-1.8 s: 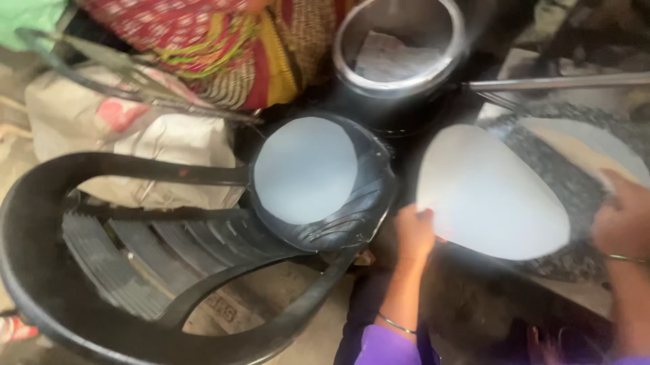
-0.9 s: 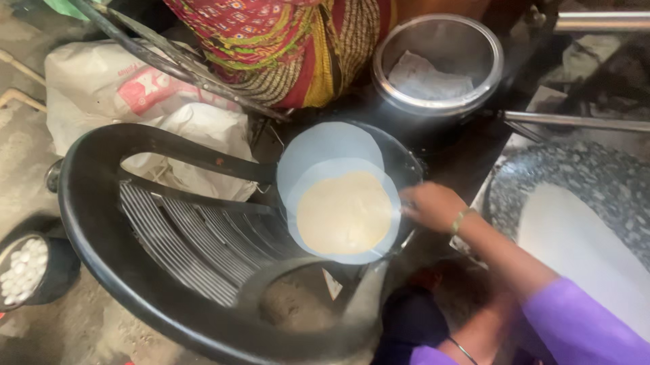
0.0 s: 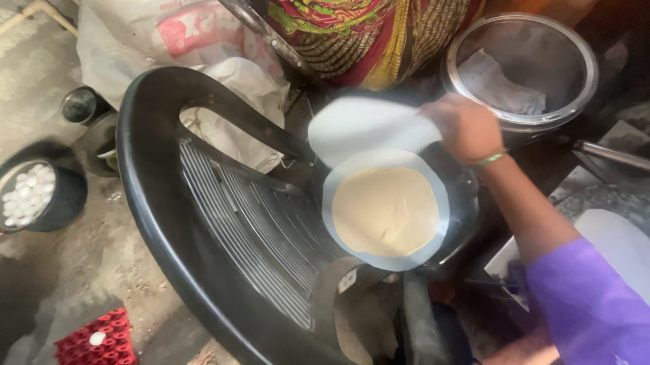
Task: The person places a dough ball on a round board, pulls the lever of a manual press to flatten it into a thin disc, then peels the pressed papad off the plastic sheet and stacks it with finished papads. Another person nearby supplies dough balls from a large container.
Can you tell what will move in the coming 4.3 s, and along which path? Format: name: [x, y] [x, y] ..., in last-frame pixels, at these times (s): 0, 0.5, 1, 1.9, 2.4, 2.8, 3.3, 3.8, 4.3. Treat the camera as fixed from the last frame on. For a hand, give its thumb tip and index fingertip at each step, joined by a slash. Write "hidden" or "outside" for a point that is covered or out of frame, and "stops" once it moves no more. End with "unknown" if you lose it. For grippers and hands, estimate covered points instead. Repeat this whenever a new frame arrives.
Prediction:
round translucent plastic sheet: [616, 241] [548, 236] [581, 237] [561, 218] [570, 225] [571, 232] [598, 259] outside outside
round translucent plastic sheet: [372, 128] outside outside outside stops
left hand: [570, 292]/[571, 284] [528, 278]/[524, 265] [548, 293]/[543, 278] [539, 268]/[530, 256] [545, 274]/[536, 263] [540, 282]/[532, 267] [545, 287]/[544, 276] [588, 345]/[582, 341] outside
right hand: [435, 116]/[426, 113] outside outside outside outside outside outside outside outside

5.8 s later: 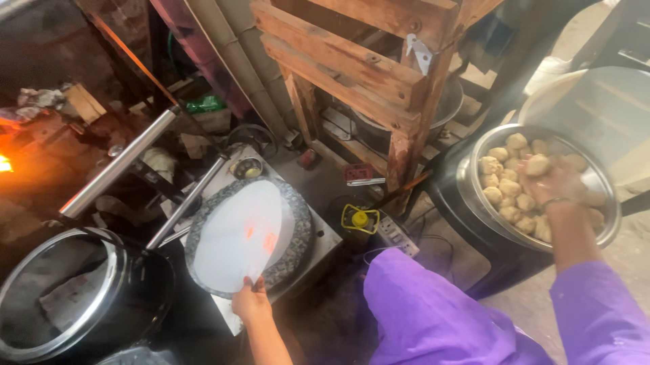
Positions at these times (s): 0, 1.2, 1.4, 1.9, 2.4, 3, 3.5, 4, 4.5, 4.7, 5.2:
round translucent plastic sheet: [240, 235] [180, 254] [178, 250] [182, 247] [185, 245] [186, 248] [185, 245] [188, 245] [188, 245] [183, 246] [182, 245]
piece of dough: [536, 165] [243, 215] [244, 238] hidden hidden hidden hidden hidden hidden hidden [240, 217]
left hand: [245, 273]/[239, 270] [197, 292]/[193, 288] [198, 291]/[195, 287] [199, 284]/[195, 280] [204, 285]/[201, 280] [204, 285]/[202, 282] [206, 281]/[203, 277] [206, 279]/[202, 275] [207, 280]/[202, 277] [203, 282]/[197, 278] [200, 281]/[194, 277]
right hand: [543, 157]/[536, 152] [232, 220]/[230, 197] [229, 238]/[224, 208] [247, 216]/[248, 208] [223, 231]/[212, 215] [240, 235]/[231, 216] [215, 223]/[204, 199] [230, 231]/[226, 215] [241, 234]/[234, 221] [235, 238]/[230, 215] [207, 235]/[202, 213]

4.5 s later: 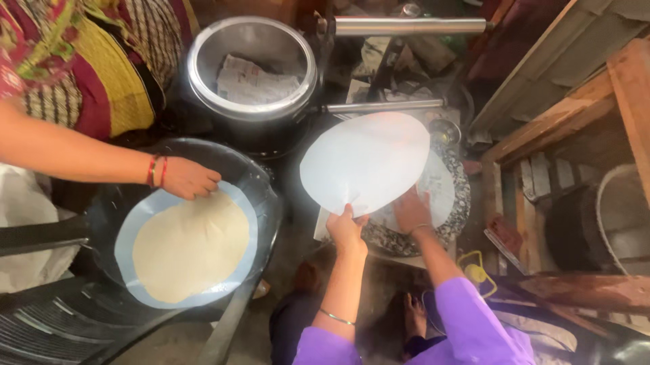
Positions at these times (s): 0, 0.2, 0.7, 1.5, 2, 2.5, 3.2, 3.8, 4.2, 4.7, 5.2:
round translucent plastic sheet: [365, 163] [362, 161] [363, 160] [356, 162] [361, 164] [353, 162] [347, 156] [397, 182] [398, 180] [389, 185] [389, 185]
left hand: [348, 205]/[345, 196] [345, 203]/[341, 193] [345, 201]/[341, 191] [340, 205]/[336, 193] [347, 206]/[345, 198] [339, 205]/[334, 195] [345, 203]/[345, 204] [393, 220]/[405, 201] [438, 213]/[424, 182] [447, 205]/[433, 166] [430, 249]/[409, 220]
right hand: [394, 194]/[399, 177] [390, 195]/[406, 173] [378, 169]/[394, 148] [387, 204]/[390, 183] [383, 170]/[397, 151] [399, 176]/[416, 153] [439, 255]/[439, 255] [421, 249]/[418, 246] [435, 242]/[431, 240] [427, 234]/[423, 231] [427, 234]/[424, 230]

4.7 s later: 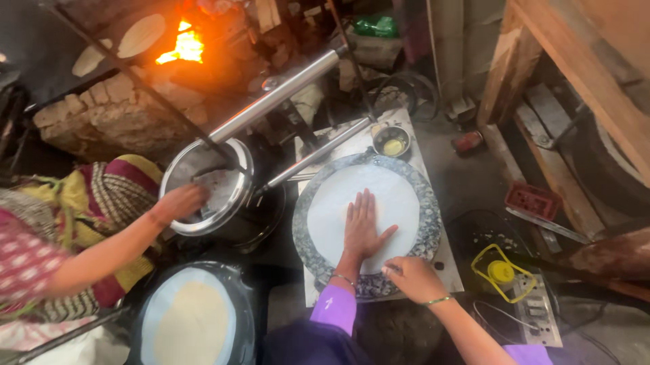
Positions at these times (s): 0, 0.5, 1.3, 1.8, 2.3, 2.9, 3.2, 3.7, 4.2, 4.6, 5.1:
steel press lever with roller: [274, 96] [274, 96] [274, 96] [274, 96] [272, 101] [284, 136] [315, 189] [348, 208] [346, 214] [347, 212] [351, 209]
left hand: [398, 227]/[369, 192] [375, 296]/[343, 273] outside [154, 57]/[116, 7] outside [121, 35]/[117, 39] [286, 288]/[288, 294] outside outside outside outside
right hand: [385, 270]/[387, 265] [394, 266]/[395, 259] [385, 287]/[388, 284] [380, 268]/[380, 264] [366, 247]/[366, 245] [357, 286]/[356, 285] [429, 295]/[433, 290] [575, 307]/[591, 306] [593, 298]/[599, 292] [591, 317]/[592, 315] outside

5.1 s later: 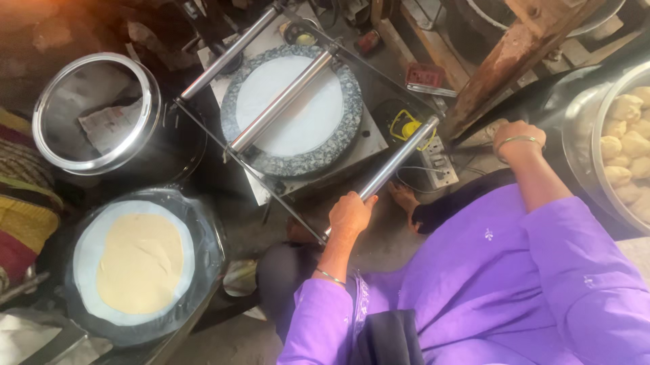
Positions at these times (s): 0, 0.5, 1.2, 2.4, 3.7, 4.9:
right hand: [505, 137]/[505, 135] [494, 137]/[497, 136] [487, 138]/[488, 138] [478, 141]/[479, 142] [506, 139]/[505, 142] [504, 146]/[503, 145]

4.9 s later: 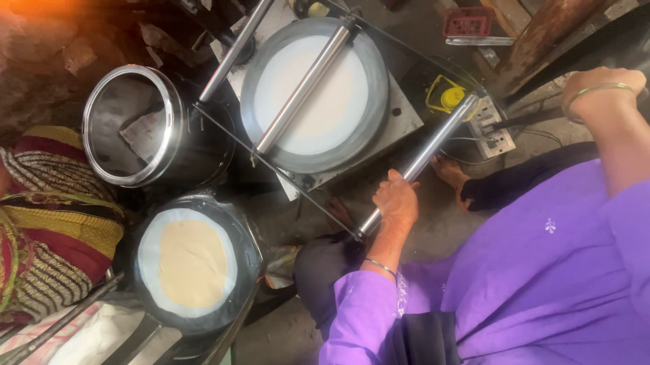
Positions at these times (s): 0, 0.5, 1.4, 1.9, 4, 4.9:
round translucent plastic sheet: [311, 95] [311, 95] [311, 95] [311, 95] [315, 91] [270, 124]
steel press lever with roller: [303, 90] [300, 94] [304, 89] [306, 83] outside outside
left hand: [415, 182]/[394, 180] [416, 184]/[394, 180] [419, 180]/[397, 176] [419, 179]/[398, 175] outside [279, 156]/[274, 161]
right hand: [585, 105]/[582, 103] [594, 95]/[595, 98] [568, 40]/[576, 46] [519, 64]/[528, 60] [359, 81]/[373, 69] [308, 161]/[310, 157]

